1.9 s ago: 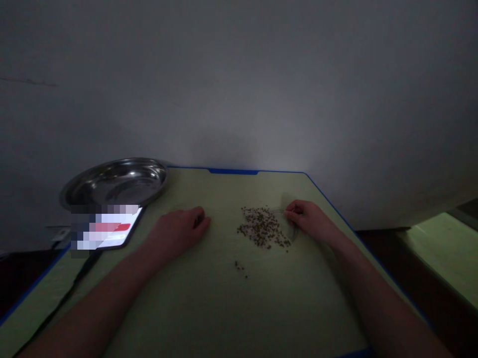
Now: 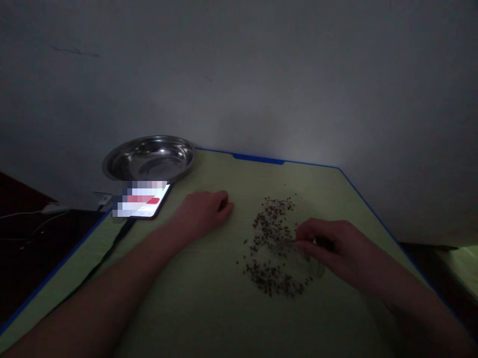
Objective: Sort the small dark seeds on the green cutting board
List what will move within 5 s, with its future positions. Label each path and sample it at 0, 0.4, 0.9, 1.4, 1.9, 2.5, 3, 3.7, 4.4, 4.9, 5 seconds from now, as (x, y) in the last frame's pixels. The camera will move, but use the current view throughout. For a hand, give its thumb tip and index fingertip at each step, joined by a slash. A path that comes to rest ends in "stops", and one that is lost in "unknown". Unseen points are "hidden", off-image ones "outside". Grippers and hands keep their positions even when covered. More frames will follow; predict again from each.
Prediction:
clear plastic protractor: (295, 259) (307, 287) (307, 277) (300, 279) (313, 304) (305, 289) (301, 296) (297, 304) (293, 293) stops
right hand: (298, 245)/(301, 253) (305, 282)/(308, 290) (304, 262)/(310, 271) (293, 266)/(299, 277) (306, 288)/(311, 296) (299, 276)/(305, 284) (293, 282)/(298, 290) (290, 288)/(295, 295) (290, 280)/(295, 291) (287, 278)/(290, 288) (288, 278)/(291, 288)

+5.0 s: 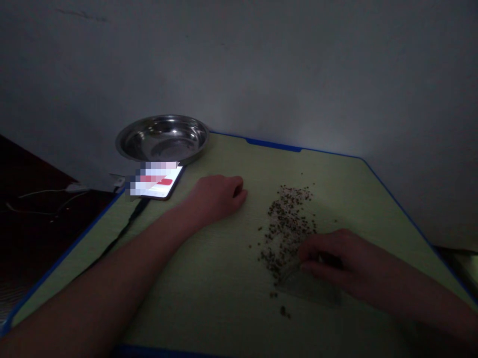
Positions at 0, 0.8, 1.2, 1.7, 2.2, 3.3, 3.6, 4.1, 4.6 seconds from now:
clear plastic protractor: (308, 282) (305, 275) (294, 297) (288, 314) (284, 342) (286, 289) (306, 249) (324, 180) (285, 168)
left hand: (245, 192)/(235, 196) (245, 192)/(235, 196) (245, 193)/(235, 196) (245, 192)/(236, 195) (244, 193)/(237, 195) (242, 191)/(232, 197) (241, 191)/(232, 198) (238, 184)/(229, 195) (234, 173)/(226, 183)
right hand: (304, 267)/(307, 277) (299, 260)/(301, 269) (289, 276)/(293, 285) (282, 296)/(283, 304) (277, 320)/(280, 327) (289, 290)/(277, 288) (312, 234)/(306, 234) (321, 172)/(319, 171) (283, 164)/(283, 162)

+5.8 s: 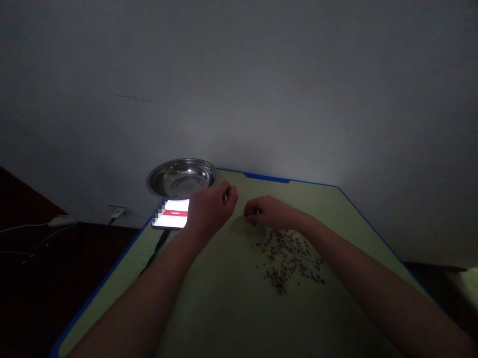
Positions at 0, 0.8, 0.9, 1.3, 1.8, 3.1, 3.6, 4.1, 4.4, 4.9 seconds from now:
clear plastic protractor: (252, 225) (238, 249) (241, 244) (247, 236) (246, 246) (291, 249) (275, 258) (272, 249) (245, 258) (248, 291)
pile of small dark seeds: (289, 254) (289, 254) (289, 254) (289, 254) (290, 262) (290, 238) (287, 232) (288, 231) (289, 235) (289, 235)
right hand: (248, 220)/(245, 220) (235, 236)/(228, 238) (240, 234)/(233, 236) (245, 227)/(239, 228) (249, 237)/(245, 240) (294, 239)/(293, 243) (280, 246)/(276, 249) (276, 240)/(274, 246) (243, 245)/(239, 248) (238, 277)/(232, 282)

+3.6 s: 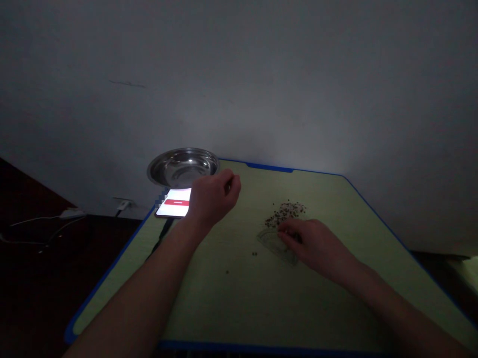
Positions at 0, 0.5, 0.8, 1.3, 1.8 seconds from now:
clear plastic protractor: (278, 245) (275, 236) (247, 244) (251, 276) (257, 288)
right hand: (282, 233)/(279, 236) (278, 227)/(277, 233) (246, 233)/(242, 235) (241, 263)/(235, 267) (251, 272)/(244, 274)

